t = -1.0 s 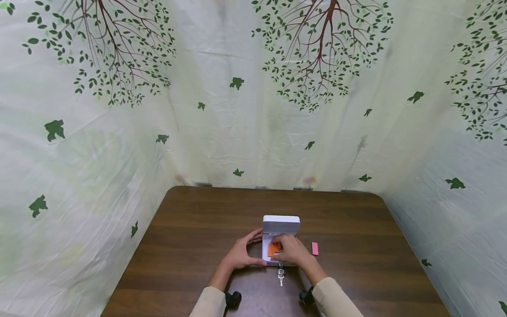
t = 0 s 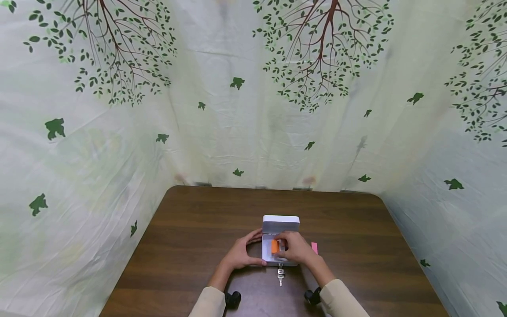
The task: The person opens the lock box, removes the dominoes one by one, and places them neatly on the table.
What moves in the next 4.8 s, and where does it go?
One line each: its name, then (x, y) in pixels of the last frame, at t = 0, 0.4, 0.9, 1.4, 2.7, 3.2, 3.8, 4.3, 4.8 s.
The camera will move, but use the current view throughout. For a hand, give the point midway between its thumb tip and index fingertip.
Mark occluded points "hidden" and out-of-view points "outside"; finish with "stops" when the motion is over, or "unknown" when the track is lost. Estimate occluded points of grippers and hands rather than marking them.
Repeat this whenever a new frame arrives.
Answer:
orange domino: (275, 247) (285, 243) (304, 240) (318, 244) (325, 248) stops
right hand: (267, 248) (277, 245) (296, 242) (310, 245) (317, 249) (318, 247) (306, 242) (294, 242) (280, 244)

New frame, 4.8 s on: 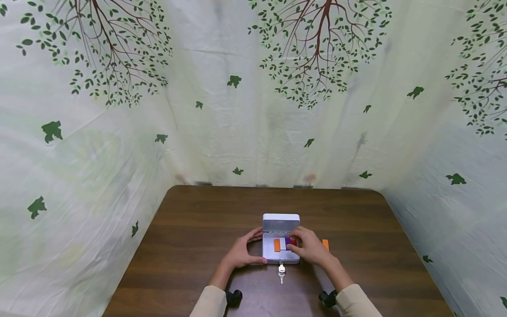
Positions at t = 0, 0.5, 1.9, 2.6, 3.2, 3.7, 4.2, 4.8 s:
orange domino: (277, 245) (277, 245) (276, 247) (277, 246) (285, 241) (300, 241) (317, 241) (335, 245)
right hand: (279, 243) (271, 246) (269, 247) (270, 247) (278, 243) (292, 242) (311, 243) (328, 247)

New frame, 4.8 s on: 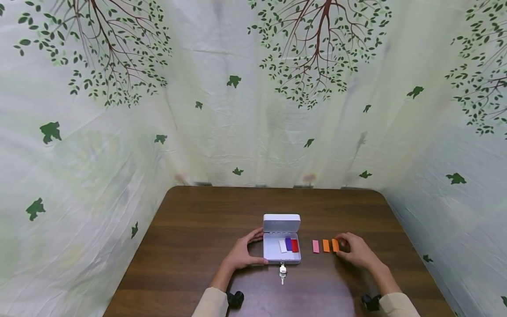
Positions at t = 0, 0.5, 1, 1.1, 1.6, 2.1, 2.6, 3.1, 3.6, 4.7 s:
right hand: (328, 247) (329, 249) (329, 247) (327, 246) (308, 243) (296, 240) (286, 243) (280, 245) (275, 249) (274, 248)

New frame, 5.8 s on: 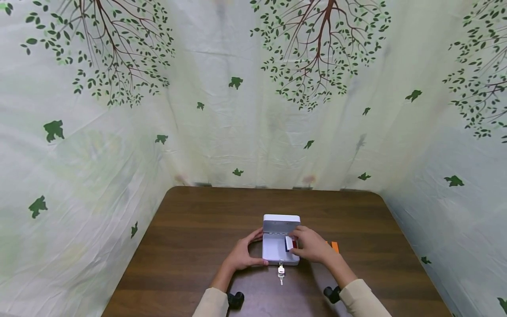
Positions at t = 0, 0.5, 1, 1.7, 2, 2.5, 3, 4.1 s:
white domino: (289, 243) (310, 237) (335, 239) (346, 246) stops
right hand: (282, 244) (302, 239) (327, 241) (338, 249) (338, 249) (338, 247) (327, 241) (282, 244)

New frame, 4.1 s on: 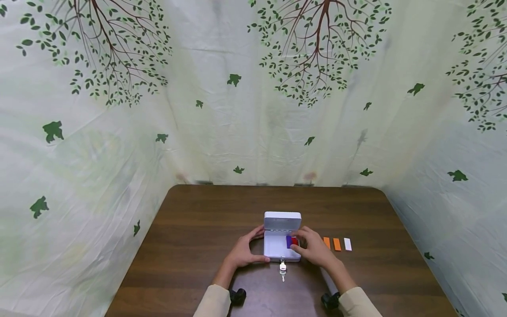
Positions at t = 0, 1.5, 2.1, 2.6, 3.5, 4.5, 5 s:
red domino: (295, 241) (293, 243) (294, 244) (291, 244) (292, 244) (301, 240) (322, 236)
right hand: (283, 242) (280, 244) (281, 246) (280, 245) (282, 246) (293, 241) (313, 237)

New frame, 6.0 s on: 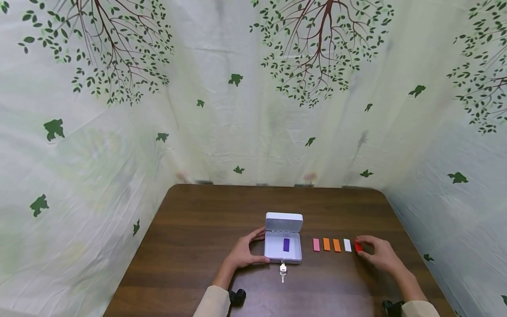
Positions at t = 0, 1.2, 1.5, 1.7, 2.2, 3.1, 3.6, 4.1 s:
right hand: (348, 247) (346, 246) (338, 239) (329, 238) (312, 238) (287, 243) (283, 244) (278, 245)

